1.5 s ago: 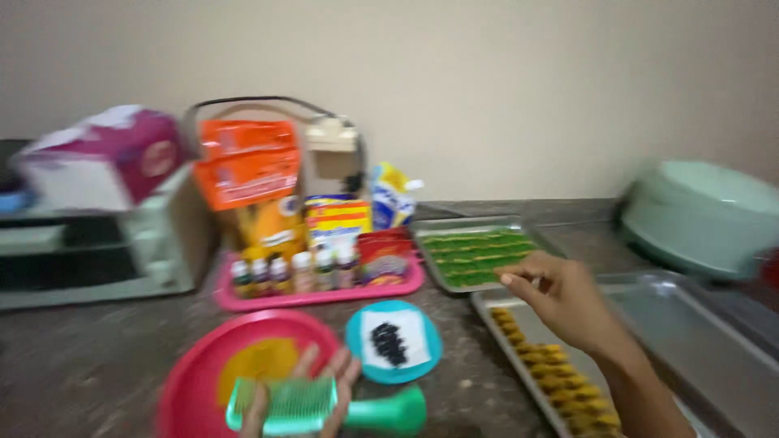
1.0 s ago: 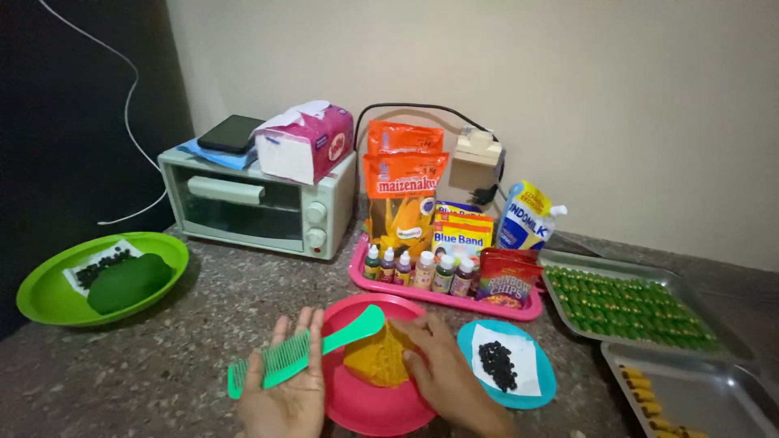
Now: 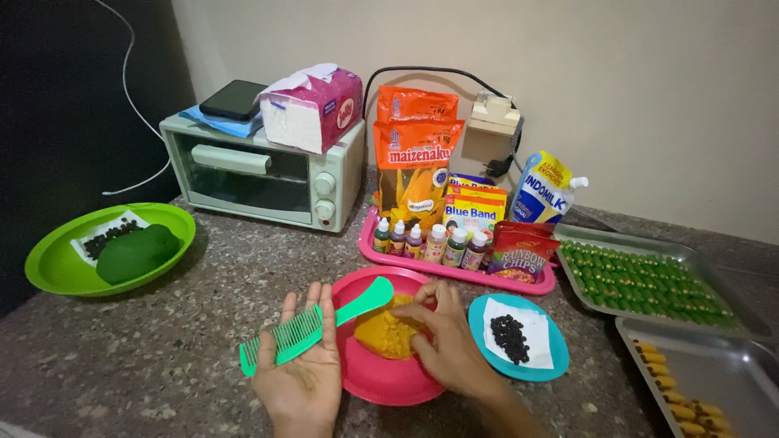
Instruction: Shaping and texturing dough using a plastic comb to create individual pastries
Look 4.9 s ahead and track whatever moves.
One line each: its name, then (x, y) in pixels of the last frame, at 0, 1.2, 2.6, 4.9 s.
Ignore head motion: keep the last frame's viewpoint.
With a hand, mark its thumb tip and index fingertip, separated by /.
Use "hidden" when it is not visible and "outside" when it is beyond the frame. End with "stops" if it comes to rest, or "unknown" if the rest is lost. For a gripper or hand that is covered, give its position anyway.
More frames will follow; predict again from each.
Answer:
green plastic comb: (319, 324) (355, 329) (355, 329) (432, 375)
small yellow dough piece: hidden (345, 374) (346, 372) (433, 431)
left hand: (262, 331)/(290, 296) (305, 319)/(334, 285) (304, 318)/(330, 282) (375, 349)/(425, 305)
right hand: (420, 335)/(392, 313) (407, 371)/(382, 367) (425, 383)/(375, 338) (419, 310)/(411, 245)

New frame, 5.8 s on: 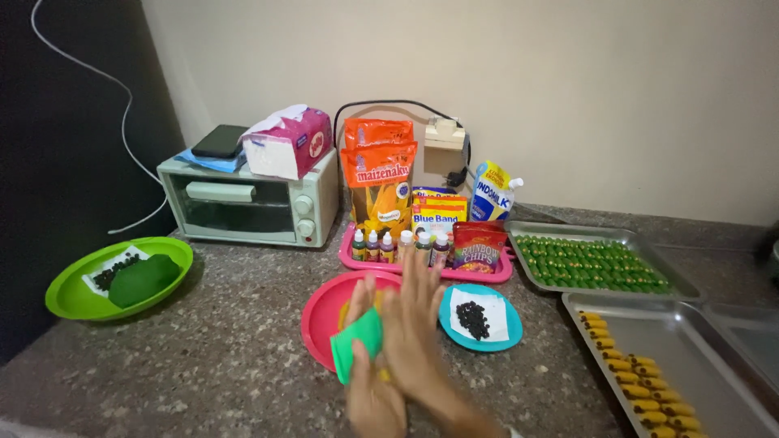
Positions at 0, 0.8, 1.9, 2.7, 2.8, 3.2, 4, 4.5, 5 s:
green plastic comb: (362, 337) (392, 342) (451, 382) (450, 385) (451, 385) (451, 385) (438, 374) (444, 377) (444, 379)
small yellow dough piece: (385, 375) (384, 358) (442, 359) (430, 361) (431, 363) (431, 362) (422, 358) stops
left hand: (350, 342)/(356, 294) (349, 334)/(383, 301) (427, 344)/(448, 333) (412, 343)/(439, 342) (414, 344)/(440, 344) (413, 343)/(440, 344) (405, 345)/(432, 335) (436, 362)/(428, 335) (402, 343)/(433, 338)
right hand: (394, 293)/(409, 250) (389, 362)/(381, 348) (442, 277)/(429, 261) (496, 319)/(490, 322) (498, 320)/(490, 324) (498, 320)/(494, 329) (439, 349)/(438, 353) (462, 326)/(451, 332) (492, 319)/(486, 317)

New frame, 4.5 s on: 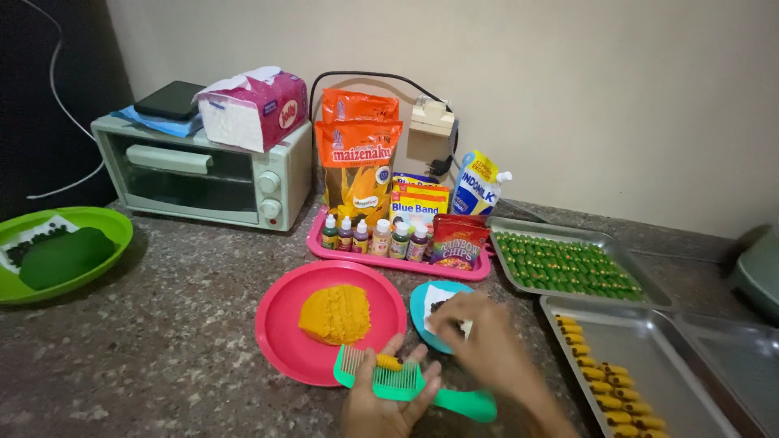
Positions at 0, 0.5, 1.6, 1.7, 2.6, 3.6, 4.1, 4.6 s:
green plastic comb: (414, 386) (415, 389) (396, 386) (397, 386) (417, 394) (418, 395) (415, 393) (381, 362)
small yellow dough piece: (388, 361) (392, 364) (388, 362) (391, 362) (407, 361) (619, 346) (610, 354) hidden
left hand: (407, 370)/(400, 338) (370, 348)/(405, 342) (372, 350)/(403, 336) (372, 350)/(404, 337) (379, 346)/(412, 342) (377, 349)/(417, 355) (374, 347)/(414, 353) (322, 330)/(371, 318)
right hand: (439, 332)/(426, 339) (468, 322)/(461, 320) (402, 382)/(404, 367) (405, 380)/(399, 358) (401, 362)/(398, 362) (627, 341)/(625, 345) (619, 351)/(618, 356) (514, 286)/(506, 283)

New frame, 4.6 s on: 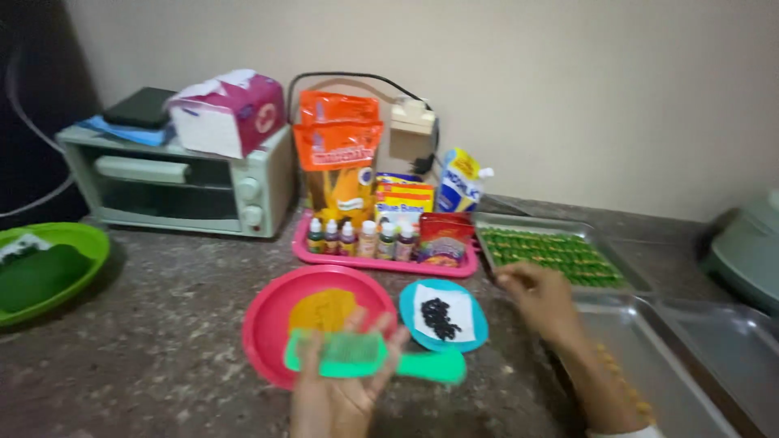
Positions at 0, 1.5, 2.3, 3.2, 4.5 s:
green plastic comb: (375, 359) (280, 317) (272, 321) (280, 326) (259, 326)
small yellow dough piece: hidden hidden hidden (276, 367) (255, 368)
left hand: (315, 332)/(363, 316) (216, 325)/(250, 285) (210, 330)/(246, 289) (227, 322)/(264, 287) (199, 335)/(231, 292)
right hand: (501, 277)/(494, 275) (370, 311)/(357, 316) (352, 346)/(370, 339) (283, 358)/(293, 354) (351, 326)/(352, 328)

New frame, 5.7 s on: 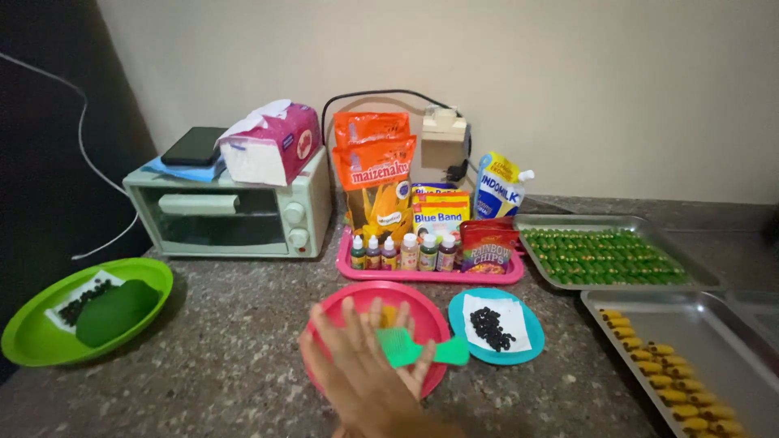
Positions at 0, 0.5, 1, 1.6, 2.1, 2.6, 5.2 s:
green plastic comb: hidden hidden (362, 363) (342, 402) outside outside (458, 388)
small yellow dough piece: hidden hidden (384, 409) outside outside hidden (439, 368)
right hand: outside/(300, 338) (319, 349)/(328, 276) (348, 317)/(354, 256) (337, 338)/(344, 268) outside/(319, 366) outside (504, 299)/(494, 288)

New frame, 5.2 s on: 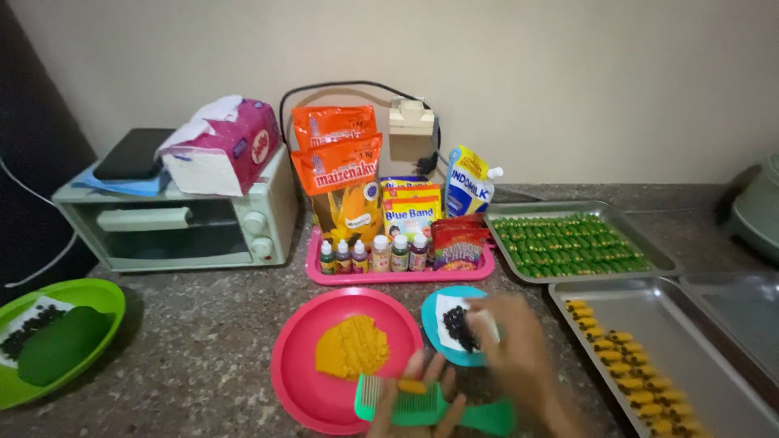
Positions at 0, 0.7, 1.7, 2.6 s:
green plastic comb: (432, 406) (452, 417) (436, 414) (418, 402)
small yellow dough piece: (413, 387) (442, 397) (439, 394) (441, 405)
left hand: (390, 375)/(424, 357) (422, 378)/(455, 371) (421, 382)/(455, 369) (425, 391)/(458, 382)
right hand: (475, 316)/(465, 302) (493, 333)/(486, 337) (455, 400)/(458, 400) (493, 337)/(487, 336)

